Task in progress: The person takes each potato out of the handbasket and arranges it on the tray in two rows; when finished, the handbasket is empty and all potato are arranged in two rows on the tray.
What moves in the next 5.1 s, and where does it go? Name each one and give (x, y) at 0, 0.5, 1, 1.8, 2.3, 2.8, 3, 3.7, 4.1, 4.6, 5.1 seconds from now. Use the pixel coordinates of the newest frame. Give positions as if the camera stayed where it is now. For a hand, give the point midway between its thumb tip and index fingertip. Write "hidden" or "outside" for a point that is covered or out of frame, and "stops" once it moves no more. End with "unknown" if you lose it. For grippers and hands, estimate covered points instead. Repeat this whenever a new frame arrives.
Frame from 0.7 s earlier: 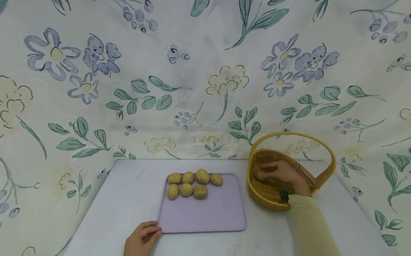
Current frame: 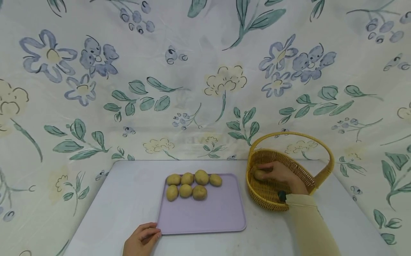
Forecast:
small yellow potato: (260, 174) (260, 174) (261, 172) (265, 166) (262, 168) (245, 173) (240, 173) (226, 175) (224, 175) (221, 177) (220, 180)
right hand: (254, 173) (254, 173) (254, 170) (261, 166) (259, 168) (241, 173) (235, 174) (221, 176) (217, 176) (215, 178) (213, 180)

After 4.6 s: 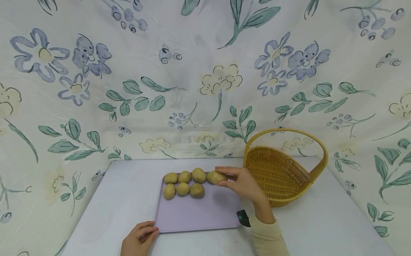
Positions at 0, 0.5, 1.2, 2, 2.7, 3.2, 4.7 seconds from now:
small yellow potato: (219, 177) (217, 180) (215, 182) (213, 187) (213, 190) stops
left hand: (154, 231) (154, 231) (154, 231) (154, 230) (155, 230) (154, 231) (158, 219)
right hand: (212, 178) (210, 180) (208, 183) (206, 187) (206, 190) (205, 190) (226, 186)

